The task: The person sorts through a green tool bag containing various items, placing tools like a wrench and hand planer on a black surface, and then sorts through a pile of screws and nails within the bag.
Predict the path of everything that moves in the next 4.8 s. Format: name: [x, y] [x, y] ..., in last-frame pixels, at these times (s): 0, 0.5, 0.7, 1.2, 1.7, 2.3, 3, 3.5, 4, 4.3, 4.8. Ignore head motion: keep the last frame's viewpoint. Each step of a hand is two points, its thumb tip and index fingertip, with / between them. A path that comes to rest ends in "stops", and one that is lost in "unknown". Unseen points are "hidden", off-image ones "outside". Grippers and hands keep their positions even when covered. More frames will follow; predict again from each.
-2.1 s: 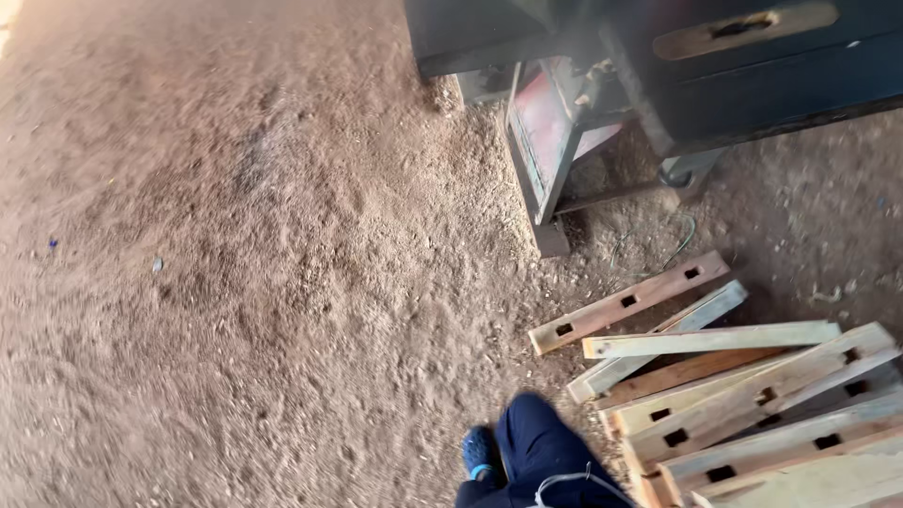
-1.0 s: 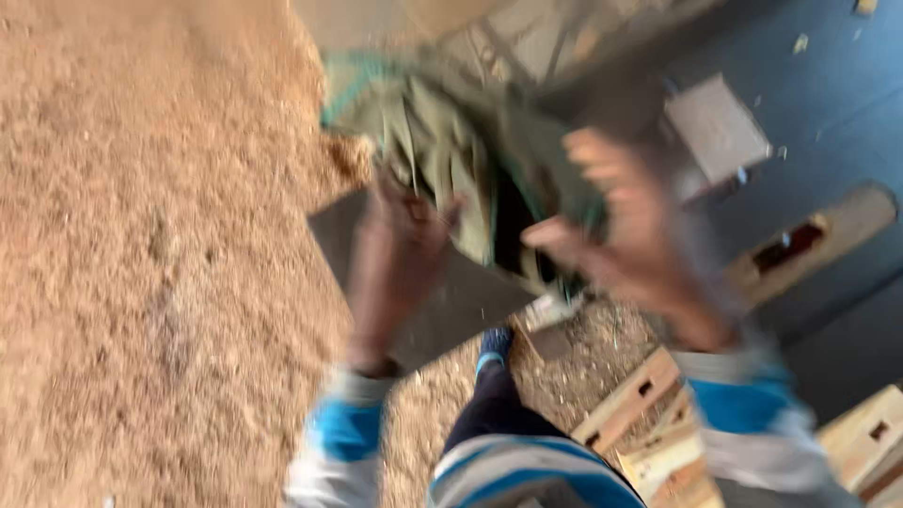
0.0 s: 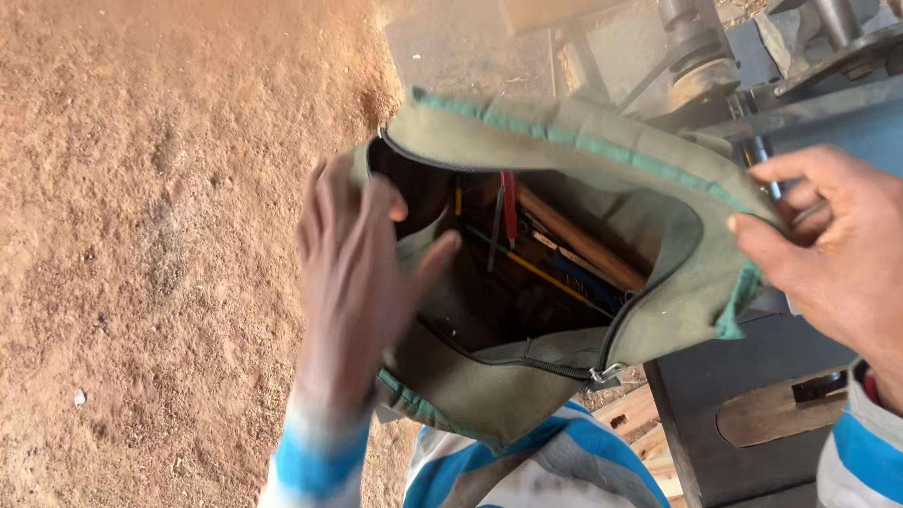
green canvas tool bag: [543, 254] [541, 237] [561, 230] [542, 227] [491, 256] [542, 284] [518, 254] [512, 240] [510, 197] [501, 236] [494, 234]
wooden-handled hammer: [578, 237] [578, 237] [603, 242] [697, 260] [902, 300] [848, 354] [862, 396] hidden hidden hidden hidden
white and red cardboard box: [816, 218] [816, 218] [816, 218] [816, 218] [816, 218] [816, 218] [781, 183] [807, 167] [835, 151] stops
left hand: [444, 247]/[377, 196] [401, 192]/[403, 153] [404, 165]/[428, 112] [433, 126]/[474, 43] [409, 164]/[423, 70] [641, 294]/[607, 233] [663, 265]/[664, 198] [498, 255]/[489, 240] [508, 152]/[493, 114] [468, 229]/[503, 181] [487, 195]/[500, 176]
right hand: [739, 224]/[759, 181] [731, 199]/[750, 170] [526, 233]/[526, 222] [559, 231]/[541, 182] [712, 270]/[716, 255] [819, 367]/[834, 369] [773, 227]/[871, 202] unknown

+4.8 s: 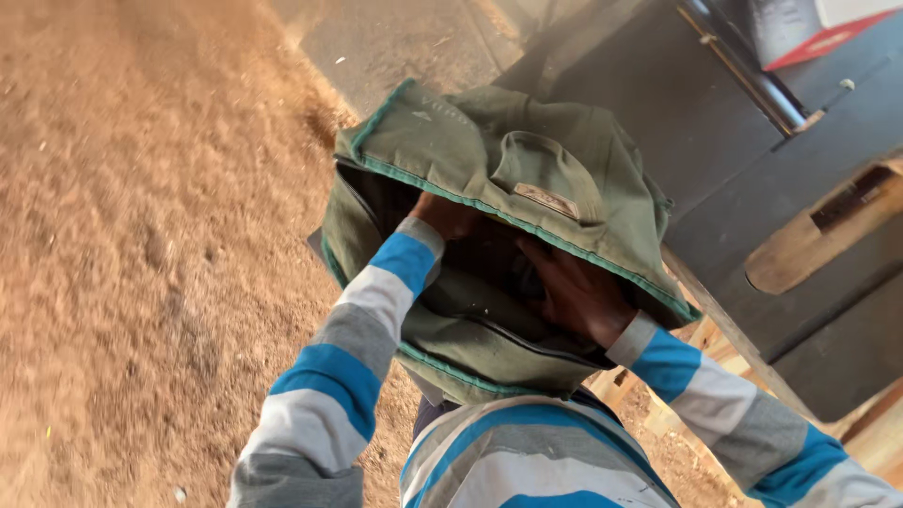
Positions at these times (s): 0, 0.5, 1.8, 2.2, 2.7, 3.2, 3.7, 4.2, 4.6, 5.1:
green canvas tool bag: [501, 240] [608, 253] [593, 280] [590, 273] [593, 266] [598, 271] [630, 238] stops
black and blue battery pack: hidden outside [791, 165] stops
black and orange marker: hidden hidden hidden hidden [584, 175] [582, 184] [566, 232] [562, 235] [566, 232] [574, 245]
left hand: [480, 204]/[484, 180] [679, 156]/[673, 171] [590, 238]/[596, 233] [555, 212]/[561, 208] [574, 185]/[588, 172] [582, 199]/[582, 193] [567, 242]/[588, 233] [569, 253]/[590, 243] [575, 247]/[588, 240] [582, 259]/[592, 253]
right hand: [529, 301]/[519, 230] [866, 220]/outside [640, 275]/[643, 251] [646, 257]/[646, 226] [587, 266]/[592, 222] [563, 245]/[564, 227] [632, 298]/[635, 273] [628, 297]/[633, 273] [658, 290]/[666, 265] [703, 267]/[649, 236]

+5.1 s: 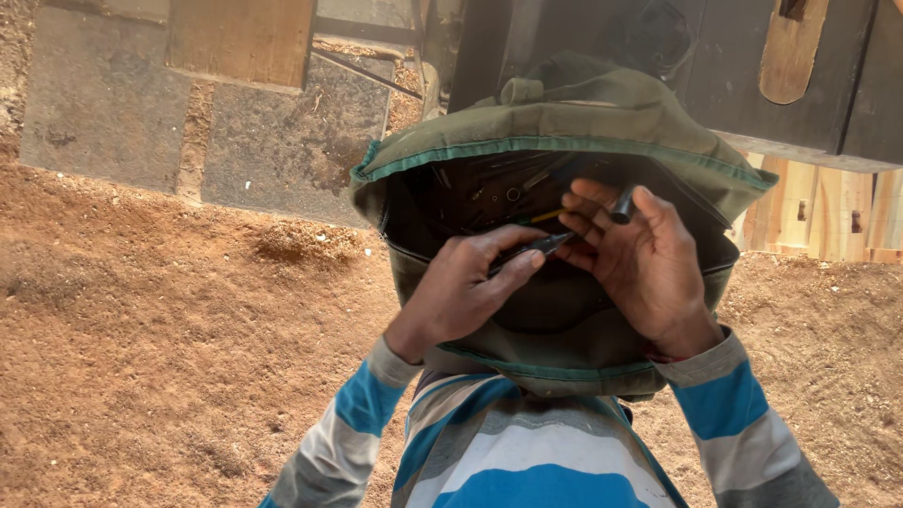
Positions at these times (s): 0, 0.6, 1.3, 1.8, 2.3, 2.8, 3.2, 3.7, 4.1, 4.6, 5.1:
green canvas tool bag: [557, 226] [557, 226] [557, 226] [557, 226] [557, 226] [583, 228] [592, 211] [575, 209] [551, 220] [538, 224] [548, 215]
black and orange marker: [522, 251] [568, 236] [572, 250] [580, 280] [583, 282] [835, 30] [785, 16] stops
green-yellow screwdriver and blue pliers bunch: [543, 214] [543, 214] [543, 214] [543, 214] [543, 214] [543, 214] [543, 214] [543, 214] [543, 214] [543, 214] [507, 208]
left hand: [538, 259]/[544, 241] [565, 244]/[570, 231] [560, 252]/[564, 249] [562, 279]/[572, 288] [579, 294]/[581, 274] [540, 201]/[530, 158] [536, 198]/[523, 167] [517, 104]/[505, 63] [512, 145]/[510, 117] [512, 144]/[514, 114] [504, 124]/[508, 100]
right hand: [644, 189]/[582, 188] [620, 208]/[572, 177] [600, 229]/[551, 204] [603, 309]/[592, 260] [596, 301]/[593, 273] [813, 112]/[794, 111] [698, 89]/[709, 98] [606, 204]/[595, 186] [565, 197]/[537, 150] [544, 195]/[525, 163] [535, 201]/[523, 176]

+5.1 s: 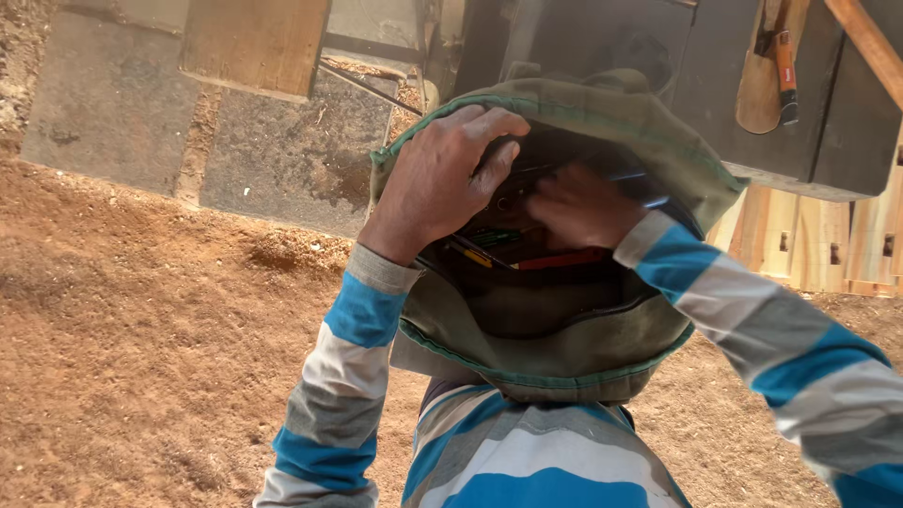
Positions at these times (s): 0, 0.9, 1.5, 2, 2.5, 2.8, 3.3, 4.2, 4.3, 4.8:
green canvas tool bag: [550, 240] [562, 237] [564, 245] [530, 246] stops
wooden-handled hammer: [866, 40] [866, 40] [866, 40] [866, 40] [866, 40] [866, 40] [846, 31] outside outside outside
green-yellow screwdriver and blue pliers bunch: [515, 233] [515, 224] [609, 203] outside [848, 66] [784, 67] [888, 63] [853, 8] outside outside
long rusty metal rod: hidden hidden [529, 169] [863, 110] [809, 47] [749, 50] [772, 29] outside outside [819, 2]
left hand: [514, 151]/[518, 129] [479, 249]/[498, 193] [480, 244]/[489, 161] [789, 248]/[762, 193] [808, 156]/[771, 110] [757, 121]/[720, 106] [748, 113]/[729, 98] [824, 29]/[790, 11] [833, 33]/[786, 18] [833, 30]/outside
right hand: [537, 225]/[526, 200] [545, 241]/[522, 201] [599, 227]/[592, 188] outside [811, 58]/[786, 63] [740, 62]/[738, 59] [845, 36]/[844, 35] [796, 4]/outside outside outside

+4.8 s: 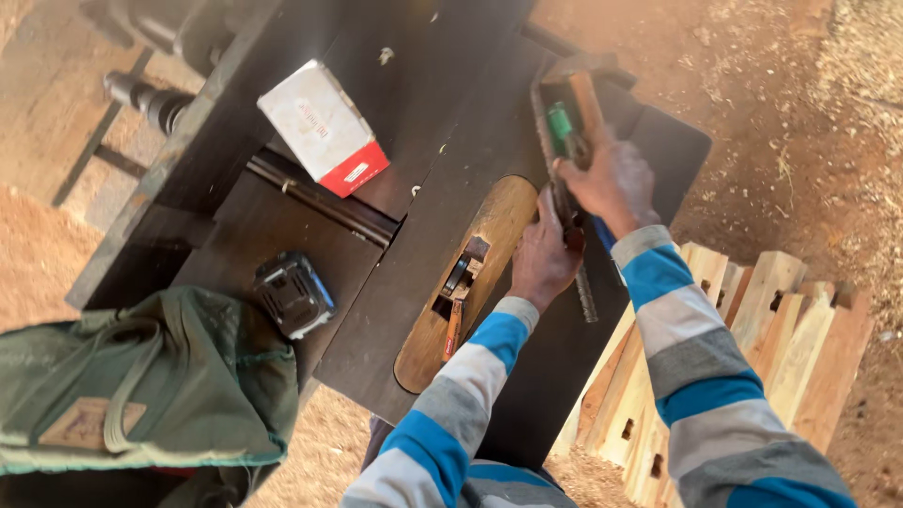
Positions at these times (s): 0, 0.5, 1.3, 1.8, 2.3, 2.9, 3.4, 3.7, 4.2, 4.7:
green canvas tool bag: [148, 409] [148, 409] [162, 379] [203, 339] [196, 290] [225, 326] [240, 321] [225, 319] [216, 319] [223, 305]
wooden-handled hammer: [593, 120] [561, 90] hidden hidden hidden hidden hidden hidden hidden hidden
green-yellow screwdriver and blue pliers bunch: [581, 183] [566, 156] hidden hidden hidden hidden hidden hidden hidden hidden
long rusty metal rod: [562, 198] [521, 181] hidden hidden hidden hidden hidden hidden hidden hidden
red utility knife: [155, 453] [155, 453] [155, 453] [155, 453] [155, 453] [155, 453] [155, 453] [155, 453] [162, 366] outside
steel ring wrench: hidden hidden [231, 290] [231, 290] hidden hidden hidden hidden [247, 322] hidden
yellow-capped pen and drill bits bunch: [71, 439] [71, 439] [71, 439] [71, 439] [71, 439] [71, 439] [71, 439] [71, 439] [71, 439] [128, 340]
left hand: [578, 234]/[549, 181] [502, 236]/[486, 190] [101, 453]/[84, 428] [52, 299]/[46, 284] outside [83, 351]/[66, 331] [106, 399]/[117, 374] [83, 365]/[99, 350] [33, 306]/[49, 285] [146, 319]/[168, 302]
right hand: [560, 165]/[592, 133] [562, 133]/[575, 112] [110, 345]/[135, 317] [201, 305]/[193, 284] [175, 227]/[170, 215] [157, 277]/[157, 247] [160, 247]/[157, 223] [148, 268]/[151, 229] [216, 364]/[235, 348] [104, 214]/[138, 220]

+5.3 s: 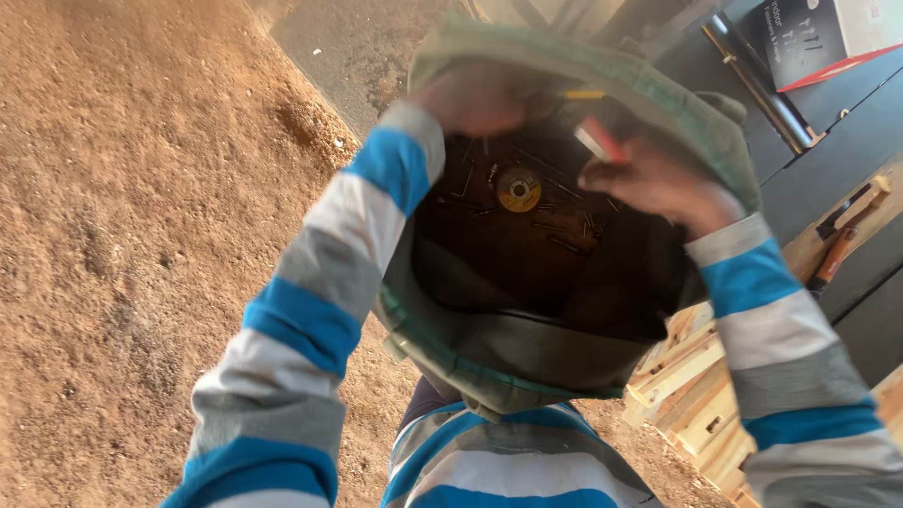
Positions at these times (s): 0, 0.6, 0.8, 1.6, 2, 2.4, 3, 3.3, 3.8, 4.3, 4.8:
green canvas tool bag: [564, 219] [555, 224] [556, 233] [547, 241] [538, 250] [532, 279] [571, 315] stops
red utility knife: [602, 143] [541, 196] [550, 211] [608, 145] [620, 175] [667, 255] [662, 339] [798, 433] outside outside [897, 77]
steel ring wrench: hidden hidden hidden hidden [618, 201] [629, 252] [599, 322] [650, 364] [845, 267] [801, 205] [773, 94]
yellow-capped pen and drill bits bunch: [571, 96] [570, 103] [554, 122] [575, 235] [585, 248] [572, 269] [536, 302] [624, 384] outside [885, 192] [895, 85]
small yellow cutting disc: [519, 189] [534, 226] [545, 236] [575, 175] [575, 175] [575, 175] hidden hidden hidden hidden hidden
left hand: [537, 104]/[546, 94] [535, 114]/[536, 119] [518, 132]/[514, 135] [536, 230]/[544, 221] [554, 241]/[572, 226] [541, 250]/[547, 233] [543, 270]/[556, 275] [602, 337]/[621, 330] [854, 331]/[865, 309] [820, 202]/[818, 196] [807, 137]/[777, 111]
right hand: [587, 186]/[604, 179] [553, 230]/[566, 213] [569, 244]/[580, 229] [584, 158]/[593, 138] [583, 188]/[579, 175] [620, 218]/[598, 214] [610, 302]/[576, 290] [702, 387]/[646, 342] outside [878, 196]/[842, 182] [805, 105]/[801, 105]

